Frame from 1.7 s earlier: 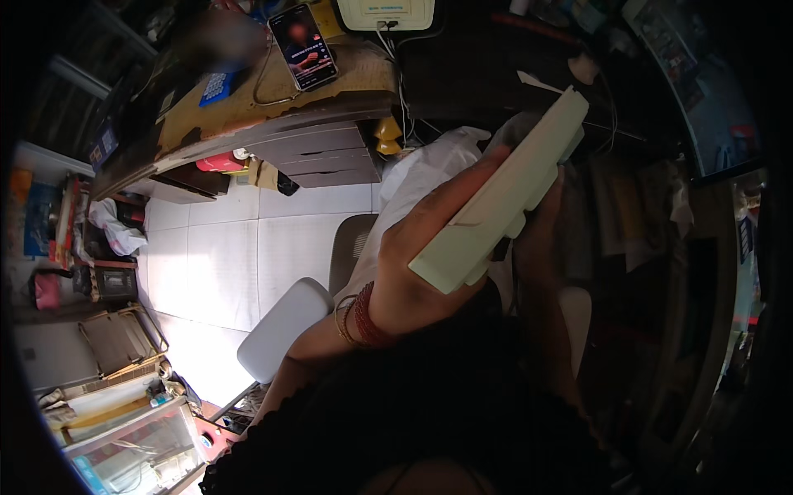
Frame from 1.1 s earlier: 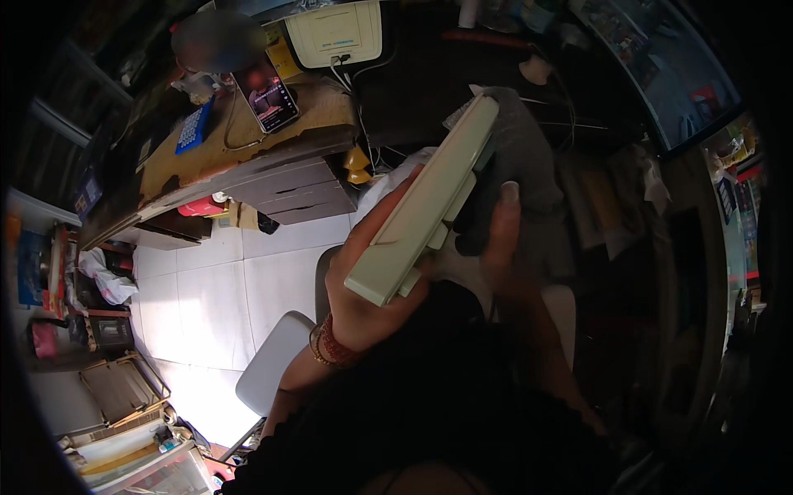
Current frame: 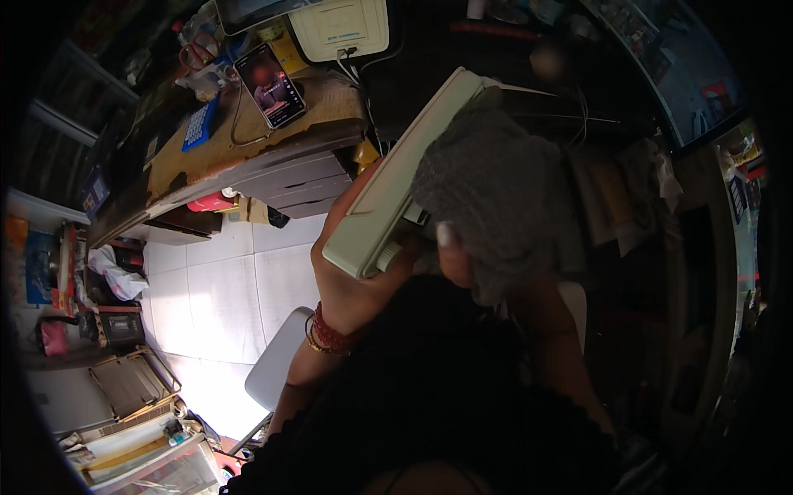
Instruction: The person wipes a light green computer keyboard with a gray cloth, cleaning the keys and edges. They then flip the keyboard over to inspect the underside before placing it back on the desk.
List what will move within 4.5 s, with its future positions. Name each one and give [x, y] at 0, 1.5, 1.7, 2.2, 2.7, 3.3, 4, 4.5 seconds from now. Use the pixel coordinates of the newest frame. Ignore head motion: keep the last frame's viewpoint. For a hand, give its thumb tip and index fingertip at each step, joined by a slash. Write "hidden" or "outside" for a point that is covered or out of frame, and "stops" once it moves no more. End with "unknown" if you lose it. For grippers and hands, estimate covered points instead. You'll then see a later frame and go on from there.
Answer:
light green keyboard: [403, 179] [399, 175] [402, 175] [382, 173] [400, 176] [402, 183] [403, 170] [418, 144]
gray cloth: [496, 198] [514, 142] [517, 144] [478, 157] [517, 148] [521, 147] [506, 170] [505, 135]
left hand: [413, 246]/[371, 165] [392, 234]/[346, 165] [395, 236]/[347, 160] [389, 232]/[344, 164] [388, 239]/[337, 167] [397, 245]/[348, 175] [391, 230]/[341, 164] [432, 196]/[403, 116]
right hand: [477, 193]/[468, 149] [470, 124]/[465, 98] [473, 118]/[467, 91] [425, 172]/[438, 151] [498, 99]/[473, 85] [497, 99]/[472, 82] [486, 125]/[467, 109] [457, 159]/[451, 119]

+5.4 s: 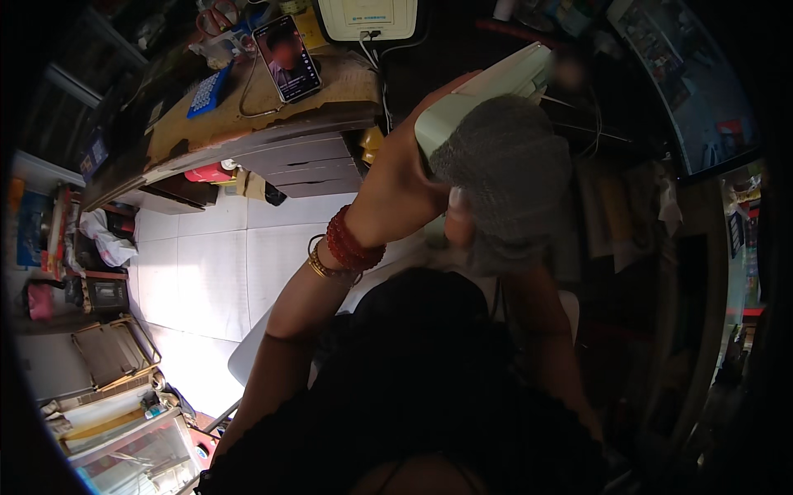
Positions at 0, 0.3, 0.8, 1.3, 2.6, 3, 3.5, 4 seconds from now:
light green keyboard: [483, 97] [472, 107] [528, 160] [487, 124] [502, 138] [490, 107] [490, 105] [475, 104]
gray cloth: [506, 173] [508, 175] [573, 218] [511, 211] [541, 188] [492, 208] [478, 205] [488, 212]
left hand: [484, 190]/[476, 82] [475, 204]/[464, 65] [538, 273]/[552, 110] [482, 131]/[523, 98] [466, 129]/[509, 96] [436, 81]/[483, 63] [420, 100]/[468, 80] [418, 102]/[445, 75]
right hand: [465, 169]/[463, 134] [473, 172]/[474, 139] [489, 186]/[495, 155] [481, 185]/[486, 160] [492, 186]/[501, 150] [443, 202]/[450, 169] [425, 211]/[434, 179] [437, 201]/[449, 166]

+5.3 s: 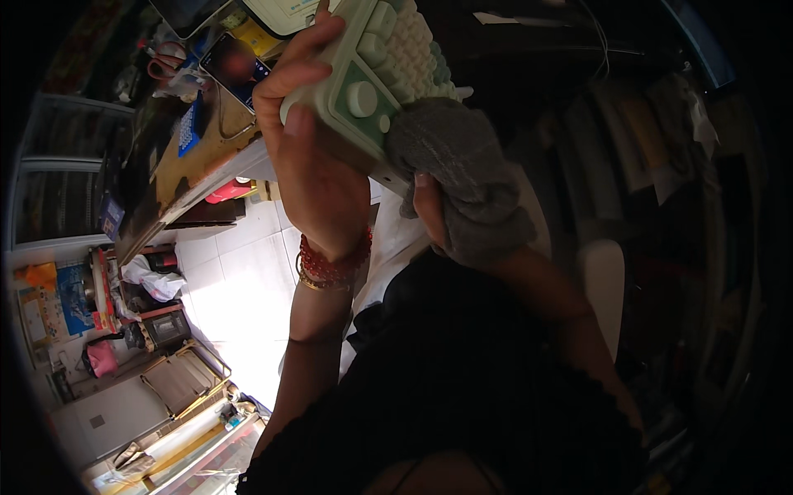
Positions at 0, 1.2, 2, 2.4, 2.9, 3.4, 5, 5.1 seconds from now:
light green keyboard: [384, 77] [398, 88] [398, 88] [399, 81] [387, 87] hidden [404, 88] [404, 88]
gray cloth: [461, 171] [472, 194] [489, 180] [487, 173] [485, 187] [486, 183] [503, 165] [504, 166]
left hand: [273, 102]/[312, 44] [286, 114]/[327, 59] [329, 79]/[359, 33] [326, 72]/[358, 29] [300, 66]/[336, 21] unknown
right hand: [401, 196]/[405, 147] [421, 217]/[419, 168] [445, 182]/[433, 145] [445, 170]/[437, 136] [444, 184]/[438, 148] [446, 181]/[439, 146] [461, 154]/[461, 131] [457, 161]/[458, 138]

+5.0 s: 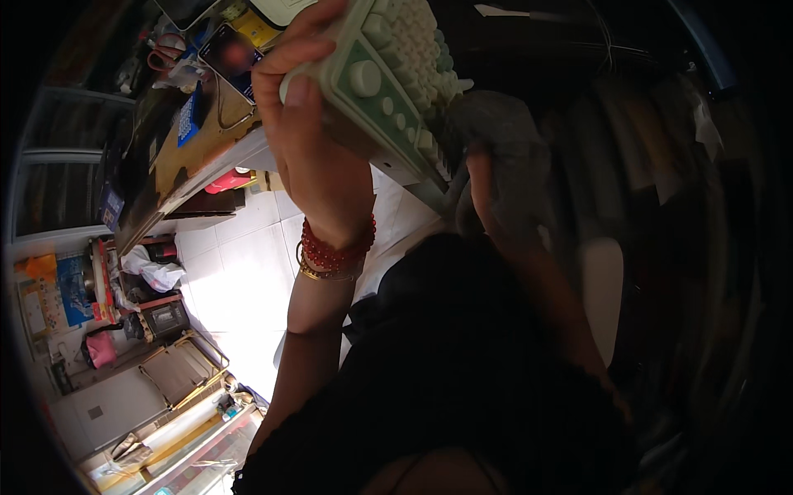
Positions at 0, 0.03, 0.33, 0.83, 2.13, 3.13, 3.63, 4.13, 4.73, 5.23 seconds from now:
light green keyboard: [398, 75] [398, 75] [395, 78] [411, 79] [395, 78] [365, 72] [359, 95] [356, 101] [375, 106] [374, 109]
gray cloth: [502, 158] [503, 159] [469, 181] [485, 196] [475, 177] [466, 173] [490, 179] [501, 152] [499, 113] [499, 123]
right hand: [459, 146]/[460, 122] [455, 153]/[456, 129] [425, 194]/[428, 172] [436, 202]/[438, 186] [441, 170]/[429, 134] [432, 211]/[430, 171] [441, 200]/[446, 175] [458, 175]/[457, 147] [454, 130]/[457, 106] [452, 136]/[460, 102]

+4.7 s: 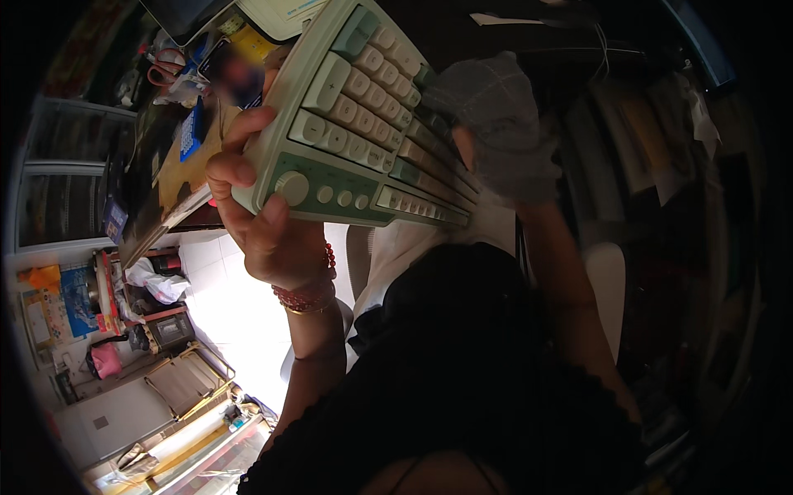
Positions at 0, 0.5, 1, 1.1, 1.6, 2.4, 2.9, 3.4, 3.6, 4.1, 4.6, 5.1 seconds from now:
gray cloth: [496, 124] [496, 134] [470, 168] [468, 167] [472, 166] [472, 163] [487, 156] [464, 164] [462, 172] [460, 171] [467, 150] [465, 161]
left hand: [278, 206]/[241, 173] [268, 208]/[236, 182] [270, 200]/[237, 172] [272, 201]/[237, 171] [293, 206]/[255, 171] [285, 208]/[246, 174] [270, 199]/[246, 165] [274, 194]/[248, 154] [274, 196]/[244, 163] [268, 199]/[261, 165] [269, 208]/[259, 168] [266, 197]/[258, 160]
right hand: [451, 142]/[453, 118] [450, 149]/[456, 115] [423, 181]/[426, 135] [420, 180]/[423, 131] [425, 180]/[427, 140] [430, 170]/[423, 155] [438, 158]/[434, 144] [423, 173]/[425, 141] [416, 186]/[418, 150] [412, 176]/[417, 132] [419, 163]/[429, 113] [421, 165]/[424, 122]

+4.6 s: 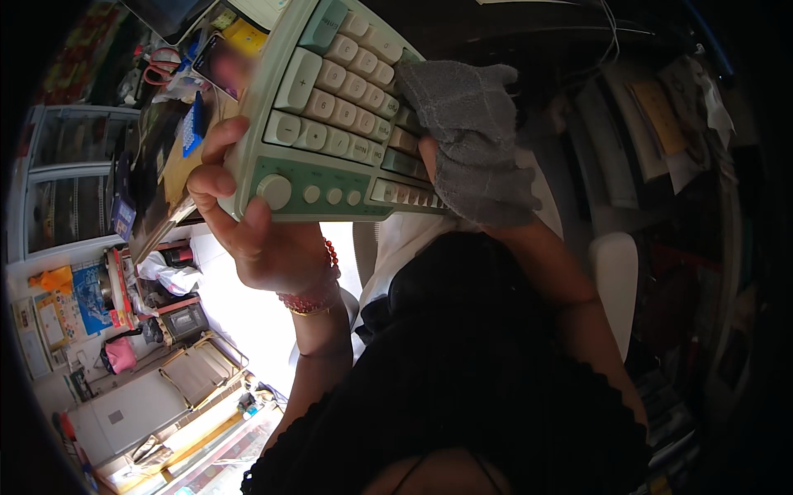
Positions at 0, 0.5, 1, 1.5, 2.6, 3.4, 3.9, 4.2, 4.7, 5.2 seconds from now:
light green keyboard: [357, 121] [355, 115] [352, 112] [352, 110] [341, 123] [346, 124] [350, 122] stops
gray cloth: [468, 136] [466, 148] [472, 151] [458, 170] [460, 152] [465, 148] [458, 155] [463, 159] [463, 156] [469, 160]
left hand: [251, 210]/[241, 169] [248, 199]/[240, 160] [250, 194]/[227, 157] [249, 192]/[225, 150] [234, 204]/[216, 177] [234, 214]/[214, 187] [239, 203]/[221, 176] [238, 201]/[221, 176] [240, 195]/[222, 172] [234, 197]/[222, 183]
right hand: [418, 151]/[426, 98] [420, 153]/[421, 107] [419, 166]/[420, 119] [405, 180]/[407, 135] [410, 162]/[413, 121] [417, 173]/[418, 138] [416, 176]/[417, 144] [418, 173]/[420, 144] [421, 174]/[423, 150] [427, 169]/[428, 151]

